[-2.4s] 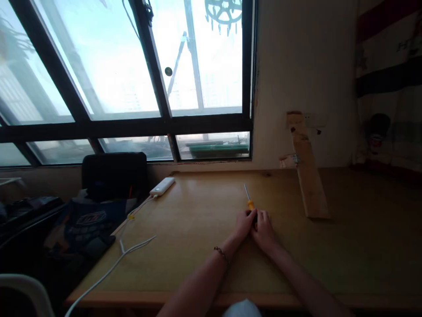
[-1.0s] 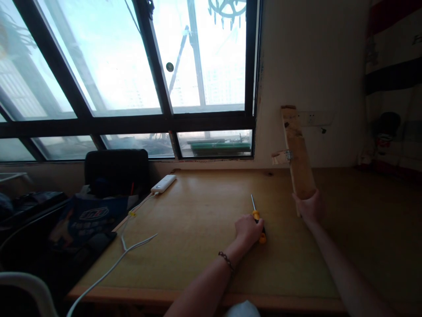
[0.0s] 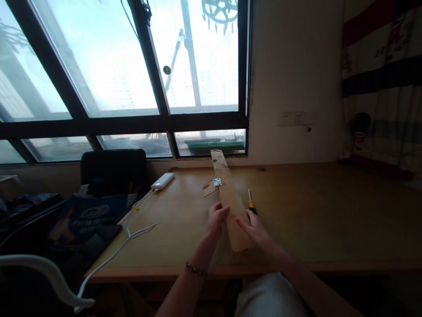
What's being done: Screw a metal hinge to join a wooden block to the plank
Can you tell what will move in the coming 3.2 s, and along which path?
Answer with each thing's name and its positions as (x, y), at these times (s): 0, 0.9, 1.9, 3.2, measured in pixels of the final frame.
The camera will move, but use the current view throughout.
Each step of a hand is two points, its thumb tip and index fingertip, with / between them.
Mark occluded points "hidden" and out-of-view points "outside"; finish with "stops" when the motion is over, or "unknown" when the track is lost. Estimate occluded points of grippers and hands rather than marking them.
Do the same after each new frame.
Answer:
yellow and black screwdriver: (251, 204) (269, 192) (265, 190) (248, 171)
wooden plank with hinged block: (229, 198) (248, 216) hidden (252, 214)
left hand: (232, 208)/(231, 204) (246, 221)/(242, 217) unknown
right hand: (240, 218)/(241, 212) (272, 193)/(270, 190) (267, 199)/(266, 188) (246, 163)/(249, 171)

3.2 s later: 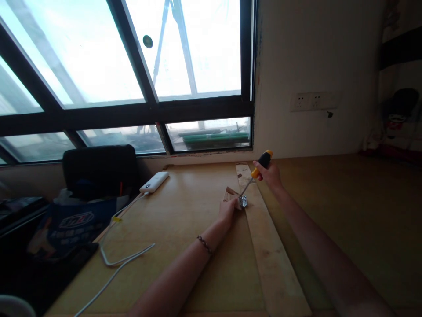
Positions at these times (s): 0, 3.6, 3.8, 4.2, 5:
right hand: (255, 162)/(258, 171) (262, 180)/(259, 173) (256, 176)/(257, 175) (258, 168)/(260, 171) (257, 171)/(259, 172)

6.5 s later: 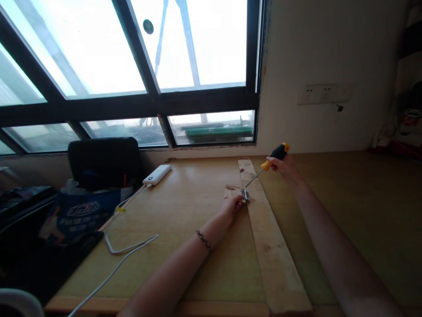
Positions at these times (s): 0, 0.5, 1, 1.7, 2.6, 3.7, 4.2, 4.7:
yellow and black screwdriver: (268, 164) (264, 166) (264, 166) (263, 166) (261, 169) (275, 202) (269, 187) (274, 183)
wooden plank with hinged block: (266, 225) (266, 225) (266, 225) (266, 225) (266, 225) (260, 219) (256, 198) (255, 198)
left hand: (244, 196)/(242, 197) (243, 196)/(240, 199) (244, 196)/(239, 199) (243, 197)/(240, 198) (242, 199)/(240, 198) (238, 195)/(236, 198) (238, 180)/(235, 183) (238, 180)/(236, 182)
right hand: (267, 158)/(269, 159) (263, 161)/(265, 162) (263, 161)/(265, 161) (264, 162)/(264, 161) (263, 166)/(263, 162) (259, 193)/(266, 192) (257, 179)/(261, 179) (263, 171)/(270, 172)

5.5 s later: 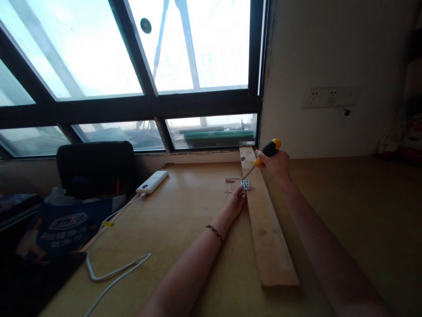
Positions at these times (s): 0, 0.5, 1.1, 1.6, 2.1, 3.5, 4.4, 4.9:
right hand: (257, 151)/(263, 159) (257, 151)/(263, 159) (257, 152)/(263, 159) (254, 159)/(257, 153) (257, 155)/(264, 151) (255, 155)/(261, 149) (255, 154)/(263, 140) (251, 154)/(262, 143)

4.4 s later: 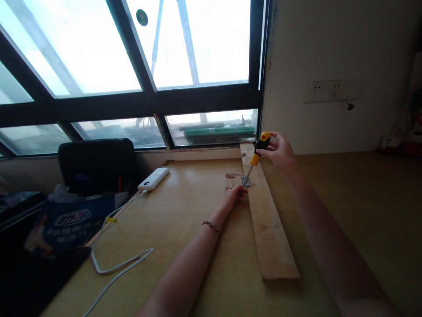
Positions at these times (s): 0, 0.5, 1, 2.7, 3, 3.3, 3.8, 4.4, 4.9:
yellow and black screwdriver: (256, 157) (256, 157) hidden (301, 175) (294, 198) (293, 204) (292, 199) stops
left hand: (243, 187)/(246, 190) (243, 187)/(246, 188) (243, 187)/(245, 188) (243, 186)/(244, 188) (243, 186)/(245, 188) (242, 186)/(243, 187) (242, 187)/(243, 188) (241, 185)/(219, 181) (244, 185)/(242, 183)

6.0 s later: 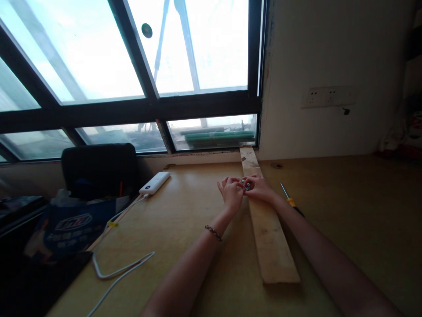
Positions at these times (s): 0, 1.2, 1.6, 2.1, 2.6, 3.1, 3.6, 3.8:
left hand: (243, 188)/(245, 188) (243, 188)/(246, 186) (243, 187)/(247, 186) (244, 186)/(246, 186) (244, 187)/(246, 186) (234, 171)/(235, 171) (239, 181)/(236, 177) (244, 184)/(242, 181)

